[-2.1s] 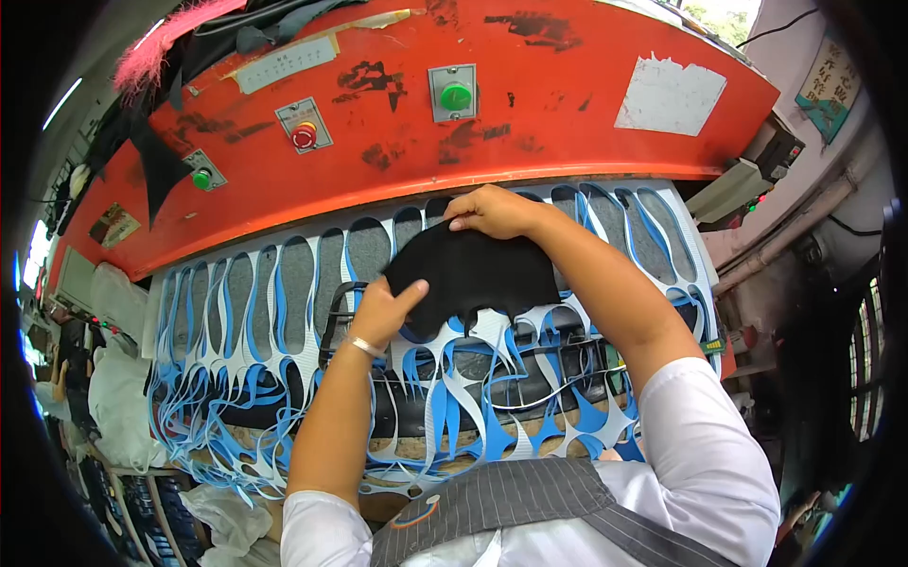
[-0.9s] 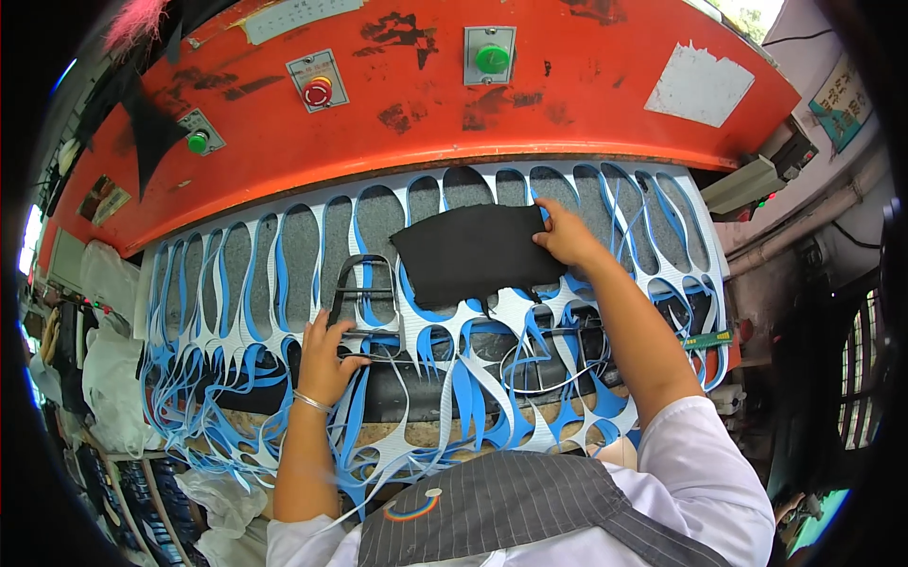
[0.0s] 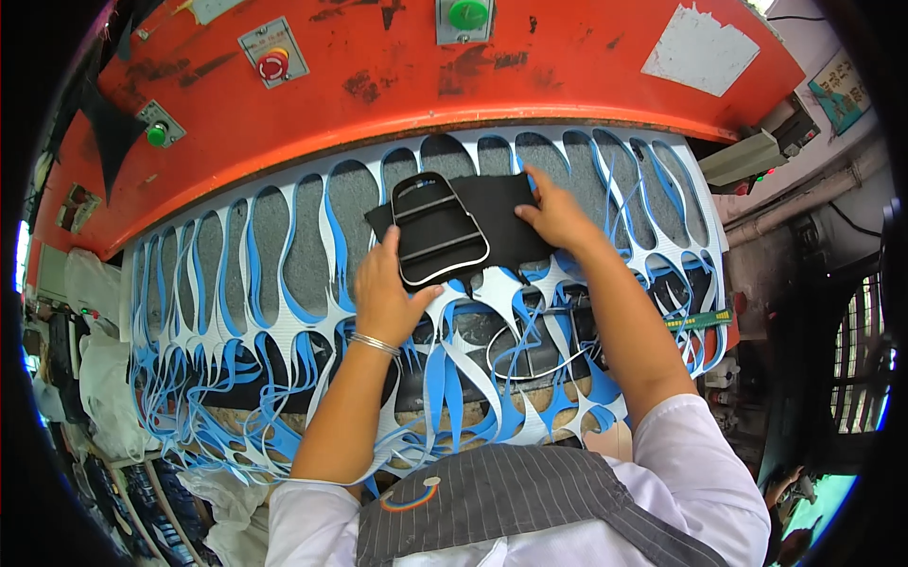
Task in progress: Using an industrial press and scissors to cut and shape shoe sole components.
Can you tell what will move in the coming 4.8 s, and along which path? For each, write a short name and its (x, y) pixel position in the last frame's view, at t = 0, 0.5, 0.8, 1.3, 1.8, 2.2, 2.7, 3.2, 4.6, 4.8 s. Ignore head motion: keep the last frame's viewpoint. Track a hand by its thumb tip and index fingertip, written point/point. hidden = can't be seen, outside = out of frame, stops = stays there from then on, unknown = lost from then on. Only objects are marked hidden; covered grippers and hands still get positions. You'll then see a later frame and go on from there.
black fabric sheet: (482, 224) (463, 241) stops
metal cutting die: (437, 230) (432, 228) (436, 230) (438, 232) (432, 227) (441, 244) (440, 200) (460, 228) (457, 234) (450, 234)
left hand: (436, 290)/(394, 229) (411, 292)/(400, 276) (408, 295)/(403, 280) (405, 296)/(401, 280) (404, 294)/(399, 280) (404, 294)/(399, 282) (405, 296)/(401, 283) (407, 298)/(383, 273) (409, 289)/(386, 256) (406, 289)/(379, 252)
right hand: (521, 210)/(529, 169) (473, 282)/(463, 227) (474, 282)/(467, 238) (477, 278)/(467, 238) (463, 235)/(456, 185) (410, 221)/(385, 206) (433, 153)/(427, 140) (457, 205)/(456, 202) (490, 267)/(482, 191) (487, 265)/(480, 190)

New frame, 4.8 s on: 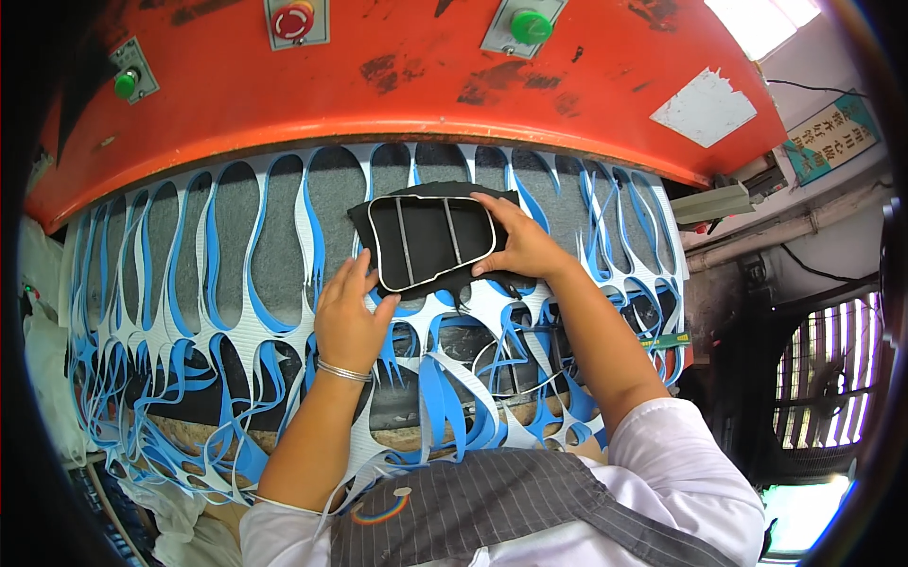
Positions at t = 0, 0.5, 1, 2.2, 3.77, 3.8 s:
black fabric sheet: (440, 241) (440, 241) (440, 241) (440, 241) (469, 229) (472, 229)
metal cutting die: (431, 241) (425, 245) (425, 245) hidden (429, 221) (431, 222)
sliding press bed with blue and white cut-out sheets: (409, 309) (409, 309) (409, 309) (368, 307) (360, 304) (360, 304)
left hand: (390, 298)/(364, 254) (394, 306)/(359, 258) (83, 316)/(94, 297) (407, 489)/(398, 492) (377, 294)/(342, 253) (377, 295)/(343, 254)
right hand: (478, 277)/(476, 198) (554, 277)/(571, 218) (592, 238)/(621, 202) (535, 457)/(548, 443) (390, 283)/(422, 246) (389, 285)/(421, 248)

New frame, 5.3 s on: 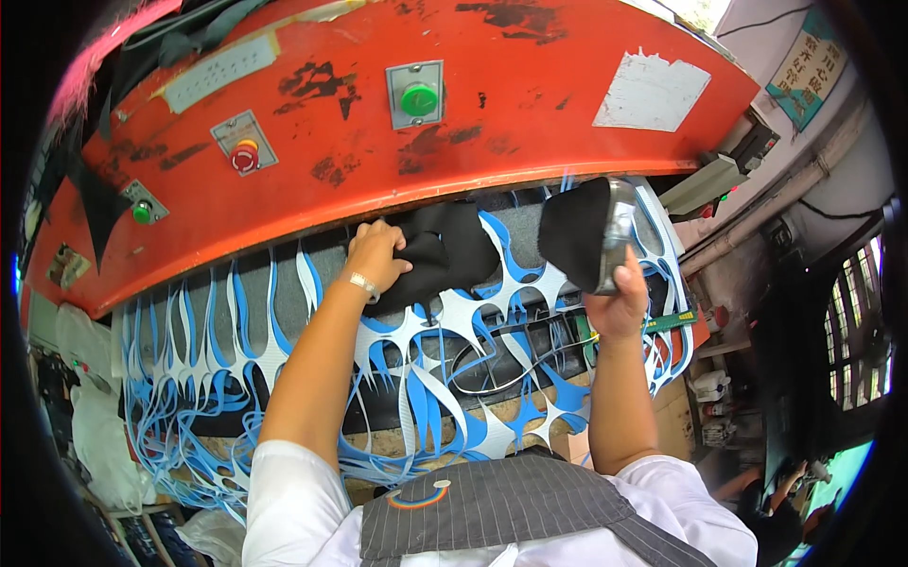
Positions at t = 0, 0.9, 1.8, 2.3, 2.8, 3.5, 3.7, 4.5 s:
black fabric sheet: (437, 252) (436, 300) (447, 308) (436, 384) stops
metal cutting die: (607, 238) (563, 264) stops
orange-handled scissors: hidden hidden (670, 14) (670, 14) outside (552, 347) (522, 347) (506, 462)
black fabric offcut: hidden hidden (355, 384) (128, 378) (223, 386) (397, 463) (395, 472) (368, 451)
left hand: (405, 271)/(397, 250) (387, 338)/(371, 333) (316, 383)/(320, 379) (98, 399)/(103, 384) (230, 430)/(187, 385) (387, 493)/(314, 424) (411, 505)/(333, 425) (365, 462)/(310, 421)
right hand: (626, 272)/(597, 225) (426, 266)/(424, 264) (433, 246)/(438, 246) (542, 10)/outside outside/(686, 7) (551, 466)/(539, 438) (493, 472)/(500, 439) (563, 516)/(509, 482)

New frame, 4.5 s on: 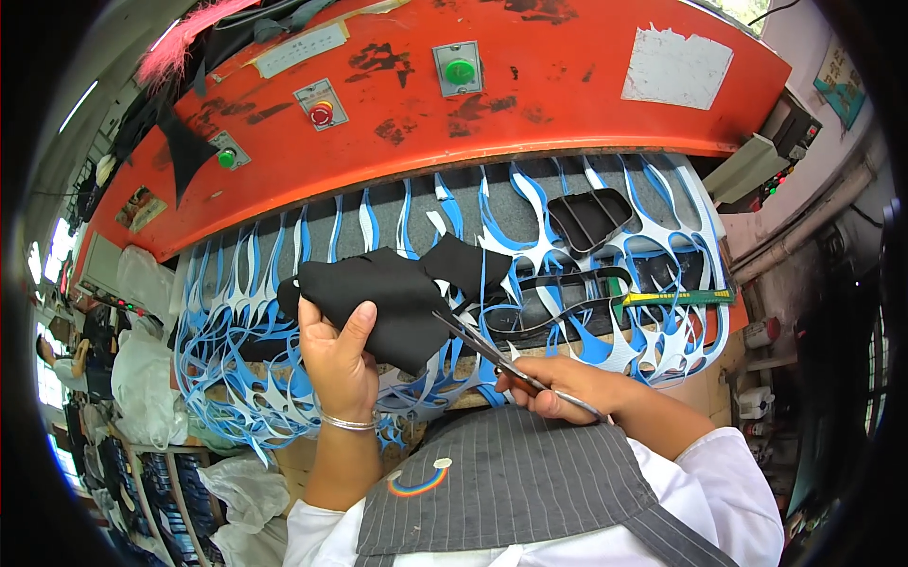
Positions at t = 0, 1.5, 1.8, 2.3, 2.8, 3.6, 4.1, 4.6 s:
orange-handled scissors: (504, 366) (488, 347) (489, 344) (486, 345) (488, 347) (494, 341) stops
black fabric offcut: (376, 301) (399, 312) (399, 312) (397, 312) (410, 314) (426, 307) stops
left hand: (370, 304)/(338, 268) (390, 301)/(365, 277) (393, 301)/(368, 277) (392, 302)/(365, 274) (415, 319)/(379, 275) (431, 317)/(396, 277) (431, 323)/(392, 280) (439, 330)/(398, 283)
right hand: (539, 405)/(504, 388) (488, 384)/(495, 378) (497, 381)/(490, 372) (491, 387)/(497, 381) (494, 384)/(499, 379) (503, 373)/(497, 380) (504, 373)/(497, 372) (511, 367)/(502, 380)

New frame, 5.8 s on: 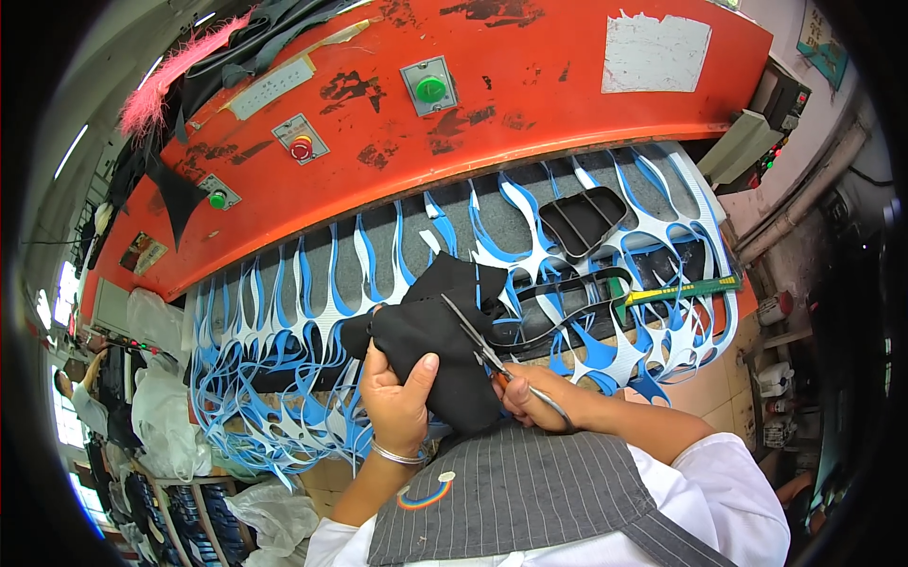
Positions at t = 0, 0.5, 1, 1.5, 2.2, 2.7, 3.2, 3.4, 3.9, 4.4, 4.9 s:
metal cutting die: (583, 221) (583, 221) (583, 221) (582, 209) (518, 302) (565, 387) (545, 374) (536, 368) hidden hidden hidden
orange-handled scissors: (490, 354) (495, 356) (535, 364) (572, 331) hidden hidden hidden hidden hidden hidden hidden
black fabric offcut: (433, 354) (438, 356) (382, 349) (418, 344) (385, 340) hidden hidden hidden hidden hidden hidden
black sole-shaped cut pieces: hidden hidden hidden hidden (534, 291) (500, 439) outside outside outside hidden outside
left hand: (435, 358)/(399, 315) (436, 362)/(411, 324) (376, 351)/(367, 322) (418, 292)/(408, 283) (469, 281)/(533, 283) (490, 462)/(482, 448) outside outside outside unknown
right hand: (519, 389)/(504, 401) (520, 393)/(508, 398) (528, 383)/(551, 377) (549, 254)/(570, 231) (529, 382)/(524, 334) (625, 442)/(555, 413) (572, 433)/(549, 413) (563, 408)/(544, 385) (546, 460)/(533, 412) unknown

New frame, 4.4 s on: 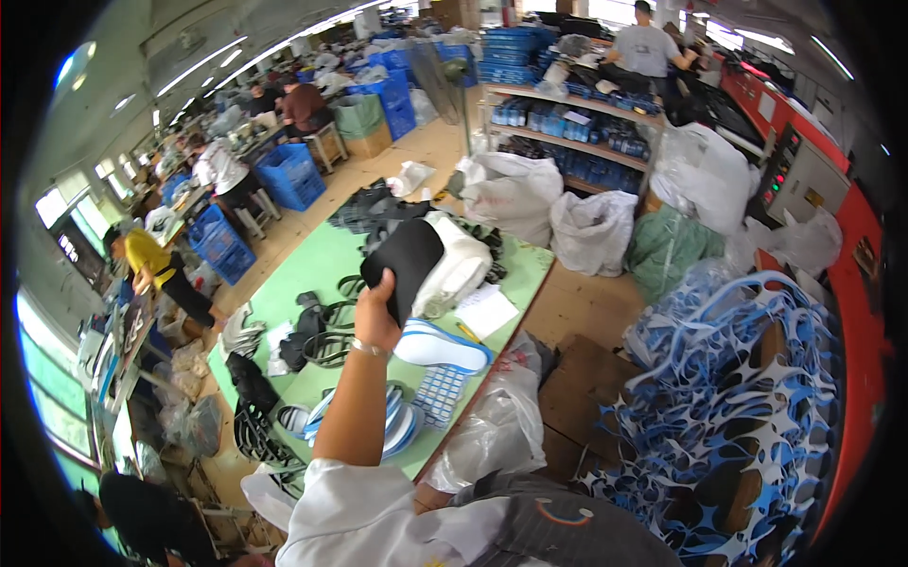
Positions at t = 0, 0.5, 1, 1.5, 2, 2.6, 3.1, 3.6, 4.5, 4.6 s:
black sole-shaped cut pieces: (403, 262) (675, 334) (712, 320) (694, 311) (658, 334) (649, 358) (645, 379) (650, 382) (290, 260) (289, 258)
left hand: (386, 270)/(399, 271) (668, 349)/(663, 335) (707, 336)/(699, 330) (680, 318)/(674, 313) (628, 319)/(621, 321) (626, 336)/(612, 361) (645, 361)/(618, 365) (656, 387)/(648, 381) (281, 260)/(285, 266) (279, 257)/(282, 263)

